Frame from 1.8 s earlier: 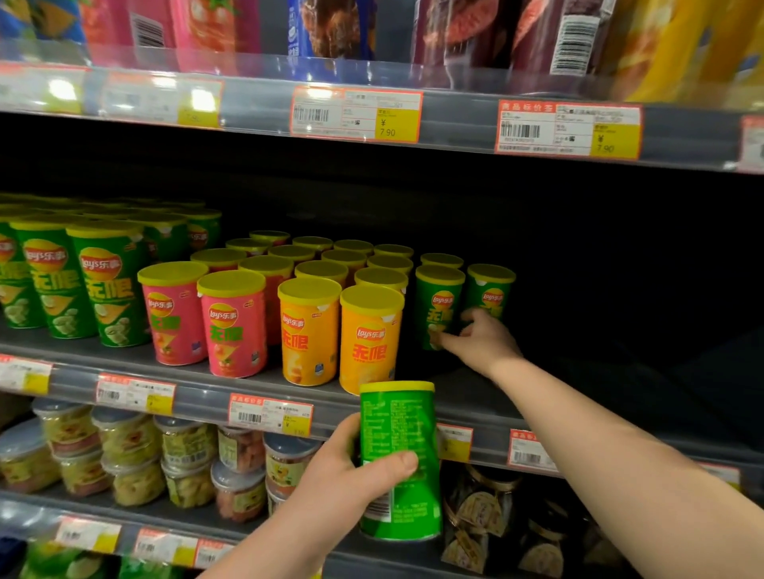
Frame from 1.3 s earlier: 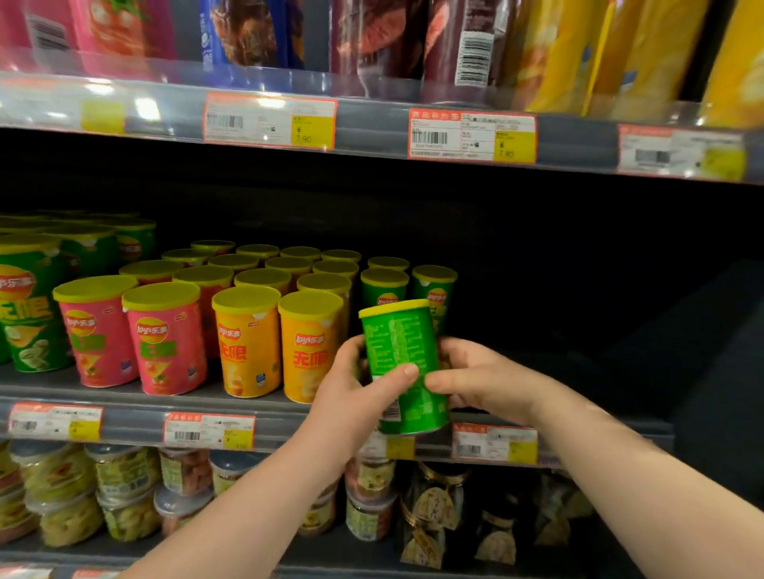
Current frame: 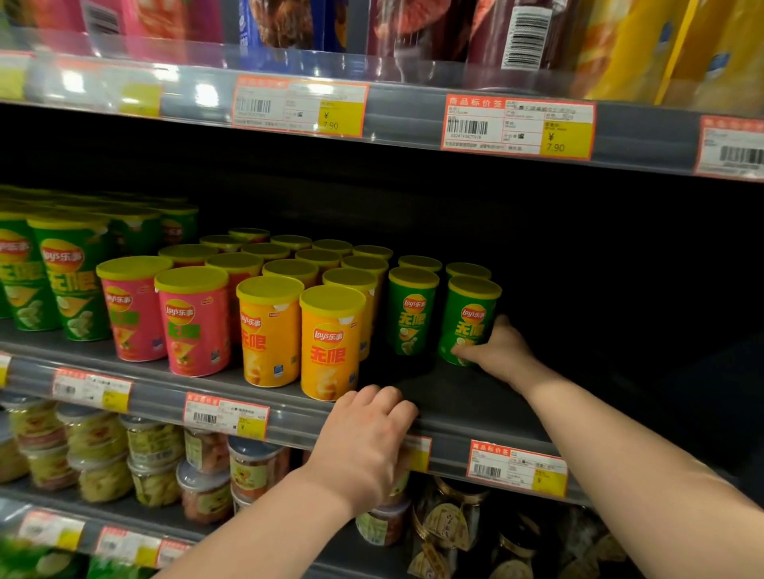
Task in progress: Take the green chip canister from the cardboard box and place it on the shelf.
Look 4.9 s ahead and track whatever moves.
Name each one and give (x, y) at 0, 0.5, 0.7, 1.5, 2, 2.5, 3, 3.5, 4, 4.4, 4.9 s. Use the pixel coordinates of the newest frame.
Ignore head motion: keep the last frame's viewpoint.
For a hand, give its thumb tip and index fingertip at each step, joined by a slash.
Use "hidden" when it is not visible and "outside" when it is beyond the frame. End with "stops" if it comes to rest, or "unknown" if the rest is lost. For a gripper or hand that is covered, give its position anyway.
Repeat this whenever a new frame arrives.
left hand: (415, 433)/(427, 385) (418, 435)/(427, 384) (418, 436)/(427, 385) (319, 508)/(342, 441) outside unknown
right hand: (451, 352)/(477, 324) (454, 353)/(477, 322) (454, 353)/(477, 323) (398, 420)/(395, 380) outside outside outside outside outside outside outside

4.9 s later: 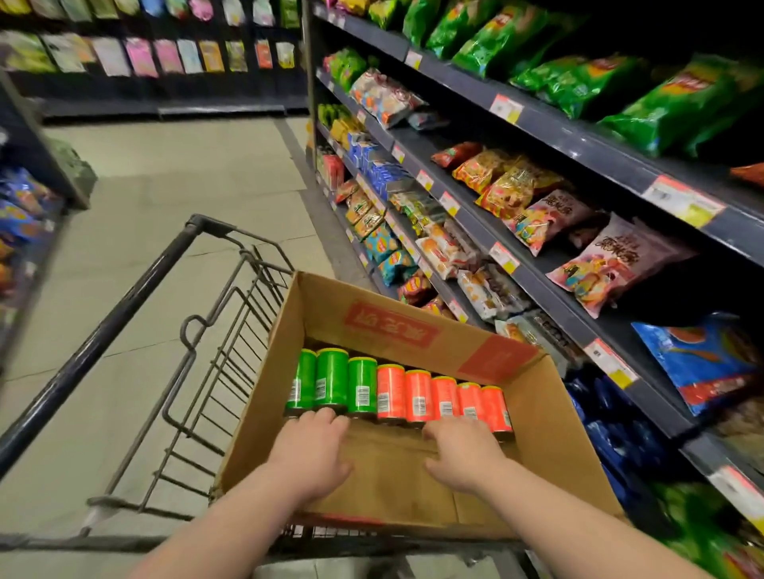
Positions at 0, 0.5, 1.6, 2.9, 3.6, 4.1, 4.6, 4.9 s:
green chip canister: (362, 386) (362, 386) (357, 402) (416, 409) (430, 411) (477, 440) outside outside
green chip canister: (332, 378) (332, 378) (332, 378) (354, 411) (368, 408) (400, 419) (541, 521) outside
left hand: (357, 456)/(349, 416) (346, 417)/(337, 390) (341, 397)/(318, 369) (379, 405)/(339, 400) (386, 402)/(361, 389) (418, 423)/(392, 395) (589, 565)/(544, 490) outside
right hand: (422, 454)/(423, 430) (388, 404)/(388, 393) (350, 397)/(371, 382) (403, 408)/(422, 385) (418, 408)/(442, 380) (463, 434)/(503, 399) outside/(688, 554) outside

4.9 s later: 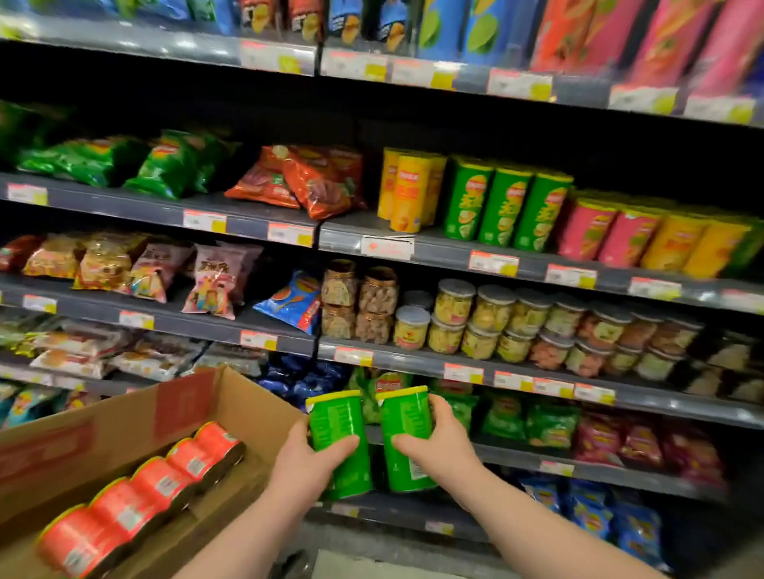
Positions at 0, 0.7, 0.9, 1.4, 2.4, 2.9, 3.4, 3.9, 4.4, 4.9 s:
green chip canister: (408, 438) outside outside outside outside outside (761, 254) (743, 253) stops
green chip canister: (340, 444) (713, 518) outside outside (742, 313) outside (763, 289) (762, 290) outside outside
left hand: (361, 440)/(330, 426) (732, 511)/(672, 480) outside/(723, 481) outside (750, 312)/(715, 294) outside/(745, 279) (761, 287)/(729, 270) (763, 289)/(725, 271) outside/(721, 270) outside/(738, 270)
right hand: (391, 439)/(420, 396) outside outside outside outside outside (741, 257)/outside (732, 271)/(745, 248) (730, 267)/(743, 250) (737, 260)/(755, 242)

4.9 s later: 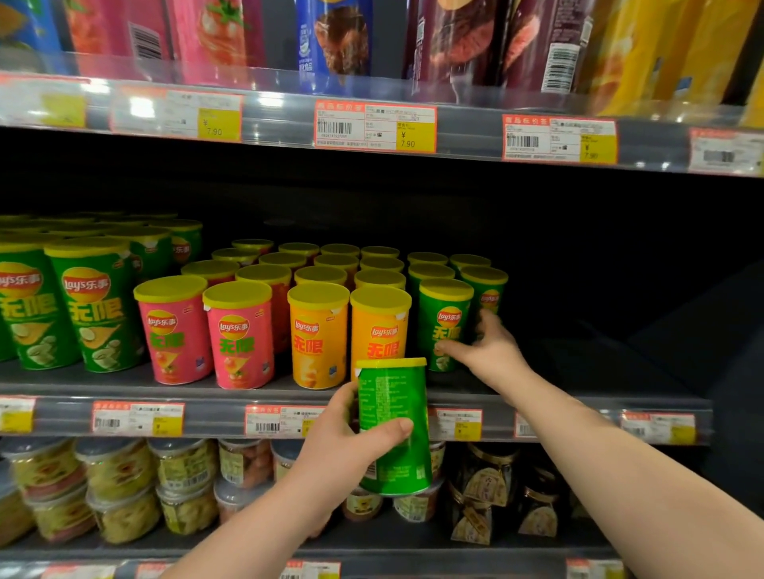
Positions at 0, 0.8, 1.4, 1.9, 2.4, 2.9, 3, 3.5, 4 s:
green chip canister: (394, 425) (523, 333) (505, 325) (502, 318) (495, 337) (495, 337) (495, 337) (499, 319) (497, 319)
left hand: (413, 417)/(382, 378) (506, 376)/(465, 332) (458, 435)/(453, 409) (457, 431)/(453, 407) (459, 433)/(455, 408) (459, 431)/(456, 405) (458, 431)/(455, 407) (466, 408)/(465, 373) (462, 411)/(460, 376)
right hand: (436, 341)/(471, 307) (502, 335)/(513, 303) (483, 344)/(511, 308) (480, 337)/(510, 301) (445, 315)/(444, 270) (438, 304)/(437, 268) (439, 307)/(440, 262) (485, 338)/(503, 310) (474, 335)/(504, 311)

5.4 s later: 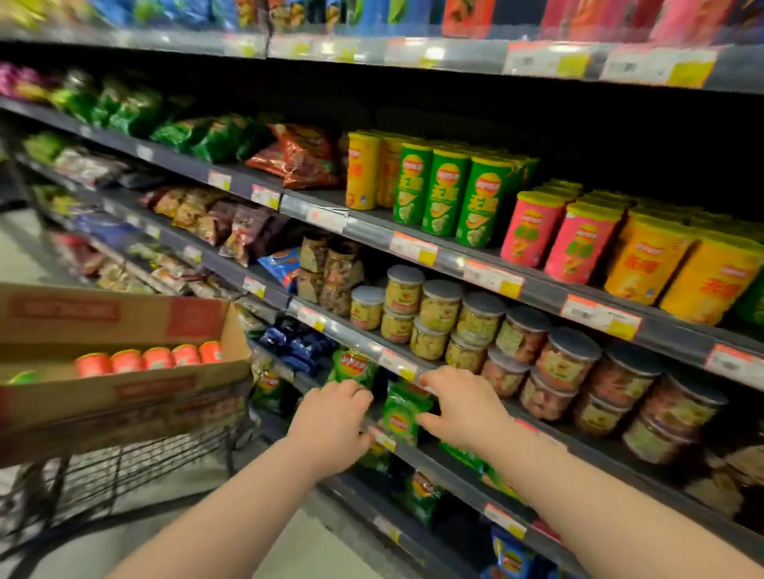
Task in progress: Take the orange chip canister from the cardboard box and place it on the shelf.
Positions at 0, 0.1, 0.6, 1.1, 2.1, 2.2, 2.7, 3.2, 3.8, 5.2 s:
green chip canister: (24, 378) (24, 378) (24, 378) (24, 378) (24, 378) (24, 378) (30, 398) (31, 397) (45, 375) (244, 401)
orange chip canister: (94, 365) (94, 365) (94, 365) (94, 365) (94, 365) (94, 365) (94, 365) (80, 379) (103, 358) (276, 426)
left hand: (379, 426)/(373, 390) (331, 439)/(326, 401) (193, 444)/(181, 417) (162, 370)/(147, 354) (58, 366)/(41, 366) (45, 375)/(25, 379) (45, 394)/(24, 414) (50, 392)/(17, 411) (62, 368)/(34, 382) (253, 408)/(258, 384)
right hand: (413, 409)/(413, 373) (368, 420)/(370, 383) (238, 420)/(236, 389) (203, 348)/(200, 331) (108, 343)/(110, 335) (99, 350)/(102, 342) (88, 374)/(98, 366) (62, 383)/(105, 363) (88, 359)/(124, 344) (256, 416)/(312, 406)

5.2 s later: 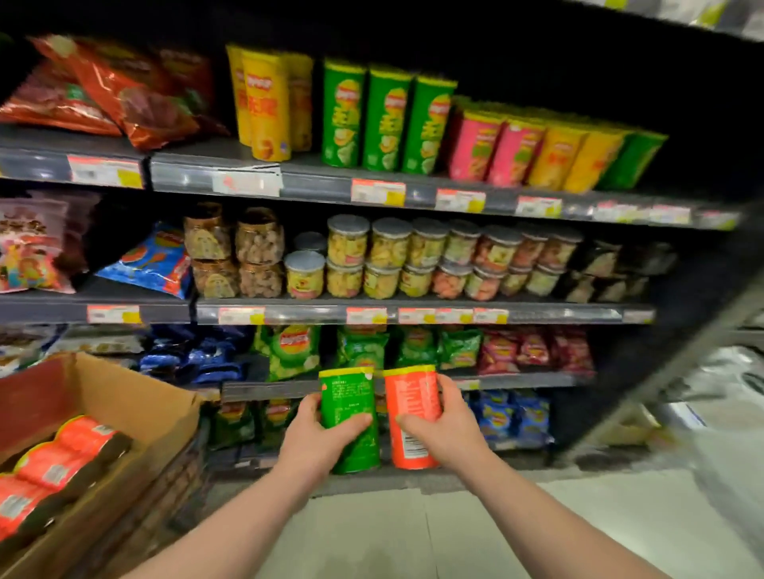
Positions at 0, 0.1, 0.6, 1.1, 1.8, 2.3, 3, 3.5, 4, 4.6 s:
green chip canister: (350, 420) (397, 426) (561, 402) (671, 331) outside (721, 219) (667, 163) (639, 169) (638, 169) (633, 171)
orange chip canister: (414, 417) (463, 429) (632, 417) (741, 346) outside outside (742, 173) (695, 166) (667, 161) (654, 159)
left hand: (370, 419)/(338, 397) (418, 426)/(383, 399) (581, 399)/(540, 366) (691, 331)/(650, 307) outside/(736, 272) (733, 215)/(705, 199) (695, 169)/(644, 146) (653, 177)/(621, 153) (649, 182)/(622, 157) (644, 183)/(617, 160)
right hand: (394, 422)/(419, 381) (447, 432)/(469, 390) (618, 410)/(644, 377) (731, 337)/(763, 317) outside outside (737, 167)/(761, 148) (684, 169)/(701, 150) (657, 169)/(664, 155) (646, 173)/(655, 156)

